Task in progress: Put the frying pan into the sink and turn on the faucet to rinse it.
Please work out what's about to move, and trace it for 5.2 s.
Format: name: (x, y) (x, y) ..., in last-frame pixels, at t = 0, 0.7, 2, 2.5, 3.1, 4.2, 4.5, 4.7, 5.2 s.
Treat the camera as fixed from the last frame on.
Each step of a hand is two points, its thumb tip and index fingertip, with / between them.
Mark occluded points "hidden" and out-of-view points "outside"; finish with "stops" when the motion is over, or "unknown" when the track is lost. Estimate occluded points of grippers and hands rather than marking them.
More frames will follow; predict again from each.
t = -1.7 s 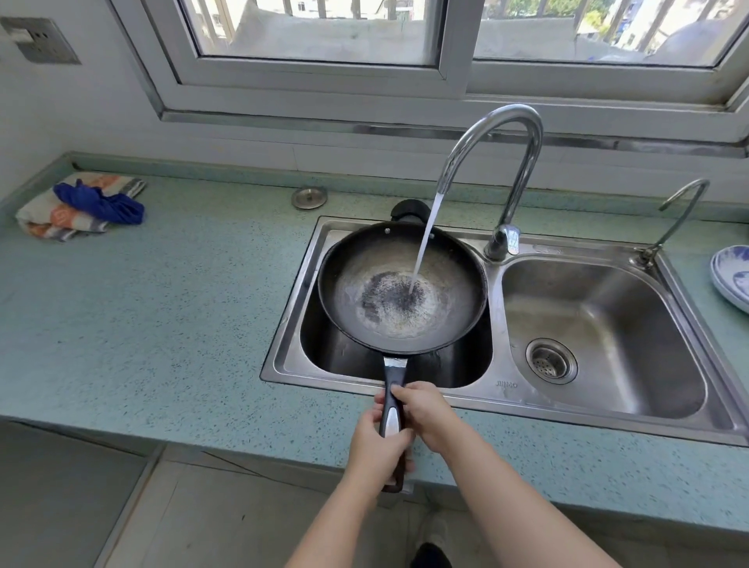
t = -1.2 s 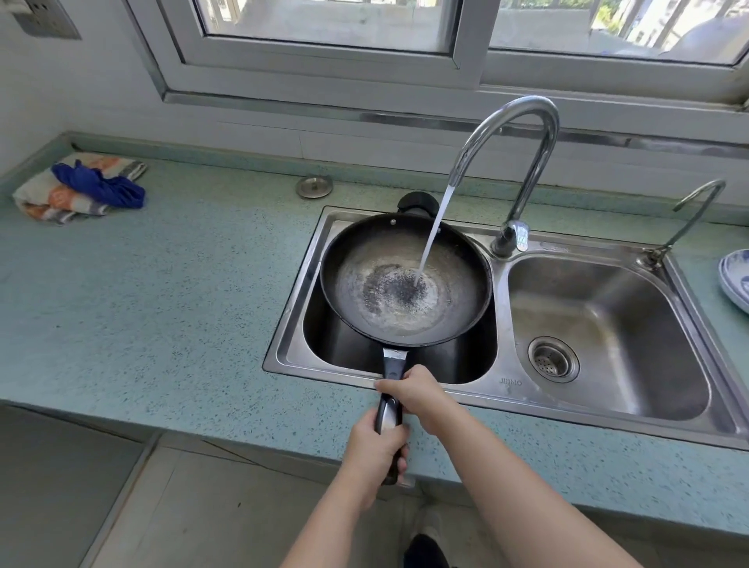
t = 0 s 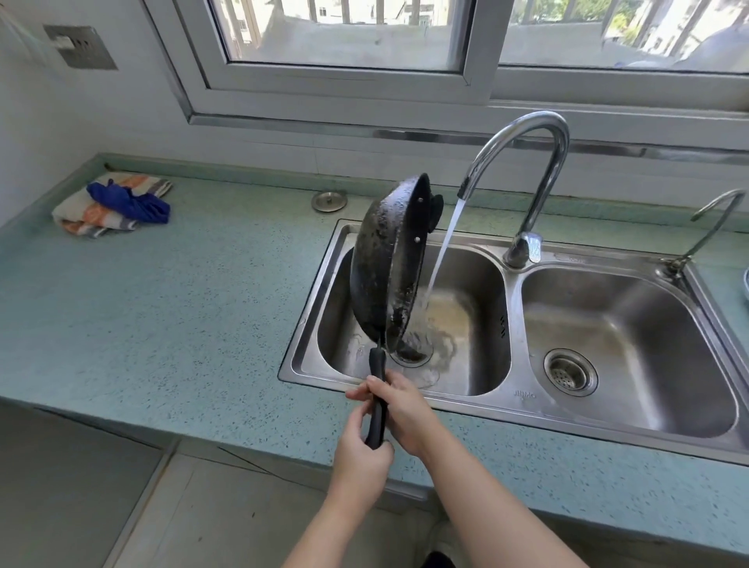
black frying pan: (392, 262) (389, 265) (425, 265) (425, 264) (425, 266) (408, 274) (396, 283) (386, 276) (407, 268)
left hand: (382, 445)/(381, 395) (369, 444)/(354, 385) (394, 432)/(375, 379) (395, 432)/(378, 379) (399, 433)/(382, 380) (390, 462)/(374, 401) (383, 480)/(371, 416) (381, 472)/(374, 407) (416, 443)/(428, 406)
right hand: (365, 378)/(364, 382) (355, 379)/(347, 384) (388, 374)/(375, 371) (390, 374)/(376, 374) (392, 375)/(378, 376) (374, 394)/(367, 403) (367, 408)/(361, 410) (364, 397)/(360, 399) (386, 376)/(395, 380)

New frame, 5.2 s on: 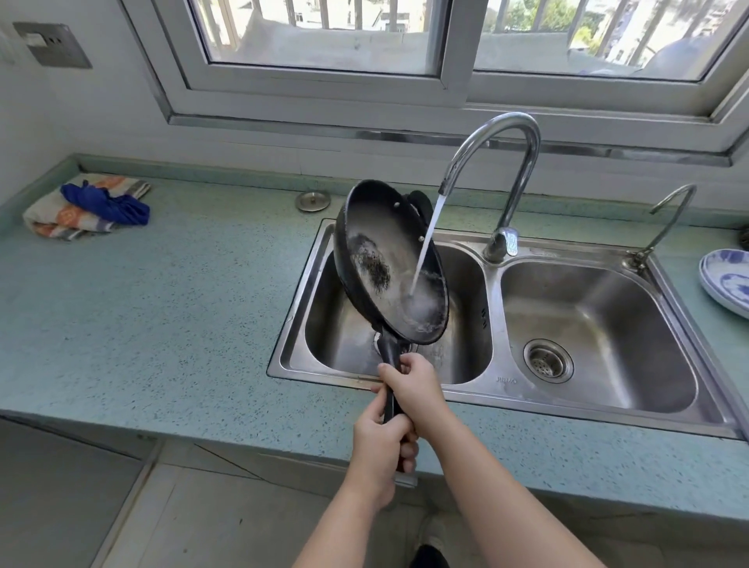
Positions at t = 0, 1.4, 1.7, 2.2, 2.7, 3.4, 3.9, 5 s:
black frying pan: (392, 263) (394, 306) stops
left hand: (406, 427)/(416, 391) (400, 463)/(399, 438) (401, 466)/(393, 427) (384, 447)/(369, 415) (440, 366)/(425, 335) (490, 305)/(481, 282) (496, 286)/(482, 279) (405, 388)/(392, 357)
right hand: (375, 365)/(384, 369) (375, 415)/(386, 409) (373, 413)/(387, 407) (389, 414)/(403, 395) (476, 363)/(488, 342) (506, 277)/(511, 245) (500, 298)/(504, 264) (445, 358)/(451, 335)

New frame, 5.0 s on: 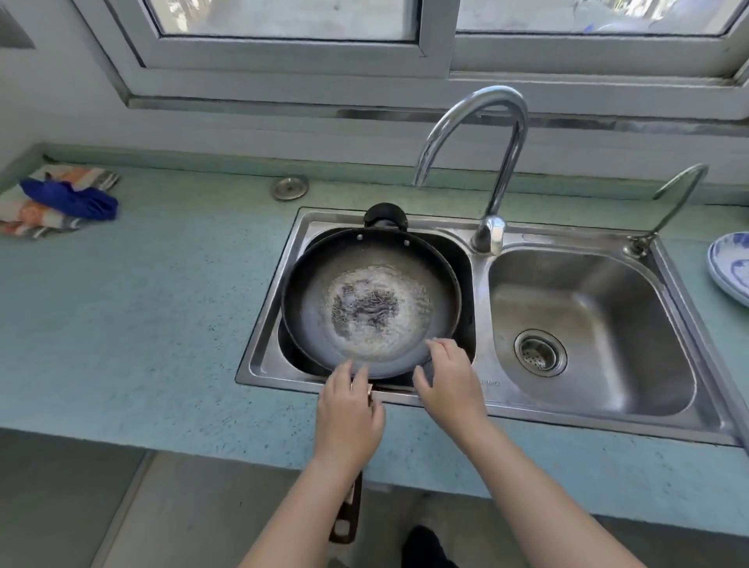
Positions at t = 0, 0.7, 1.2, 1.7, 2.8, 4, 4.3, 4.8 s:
left hand: (375, 399)/(363, 365) (369, 477)/(350, 467) (362, 472)/(356, 449) (372, 490)/(375, 470) (332, 471)/(336, 470) (364, 490)/(364, 481) stops
right hand: (418, 365)/(427, 339) (353, 433)/(353, 438) (339, 422)/(332, 440) (355, 422)/(351, 434) (341, 396)/(331, 413) (341, 404)/(348, 418) stops

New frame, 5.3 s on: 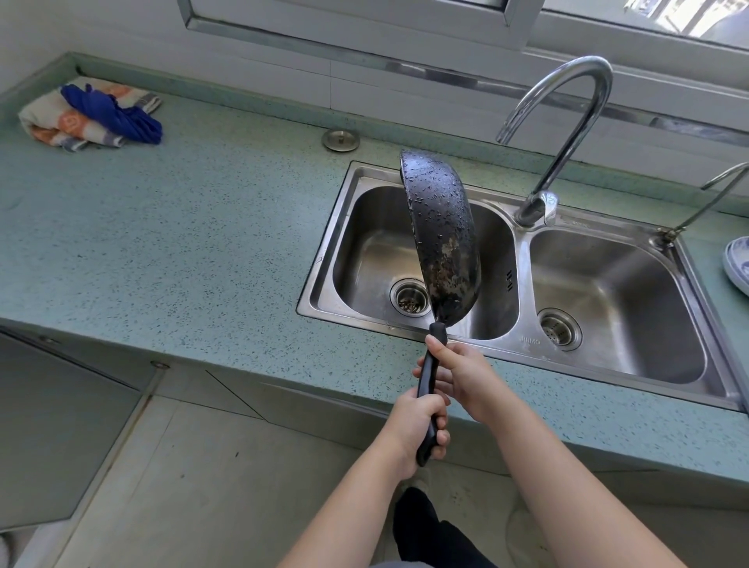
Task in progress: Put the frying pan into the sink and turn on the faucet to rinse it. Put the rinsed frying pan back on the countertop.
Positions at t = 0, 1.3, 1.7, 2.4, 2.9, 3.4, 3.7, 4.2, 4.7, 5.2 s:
black frying pan: (442, 238) (453, 234) (456, 235) (446, 257) (459, 261) (465, 262) (470, 264) (439, 260) (207, 326) outside
left hand: (442, 414)/(443, 402) (451, 409)/(459, 400) (450, 391)/(457, 388) (467, 404)/(459, 400) (498, 405)/(481, 390) (513, 411)/(475, 389) (518, 410)/(478, 387) (500, 421)/(460, 397) (341, 498)/(285, 475) outside
right hand: (422, 337)/(424, 352) (437, 335)/(437, 348) (440, 325)/(428, 339) (444, 340)/(419, 347) (445, 367)/(454, 371) (447, 376)/(455, 370) (459, 377)/(463, 371) (434, 383)/(450, 378) (266, 467)/(290, 462) outside

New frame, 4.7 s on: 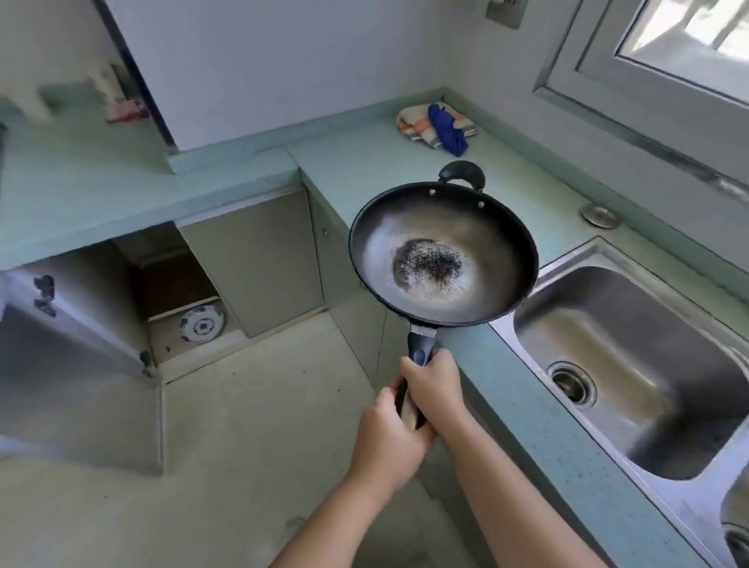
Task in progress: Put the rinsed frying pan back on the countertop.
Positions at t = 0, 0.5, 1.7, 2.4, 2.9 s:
black frying pan: (444, 254) (204, 217) (10, 118) (17, 100) (22, 103)
left hand: (440, 411)/(414, 373) (238, 364)/(210, 346) (77, 202)/(66, 197) (64, 178)/(53, 171) (70, 179)/(61, 181)
right hand: (406, 361)/(424, 367) (211, 331)/(223, 329) (50, 207)/(62, 203) (44, 179)/(52, 177) (46, 178)/(61, 188)

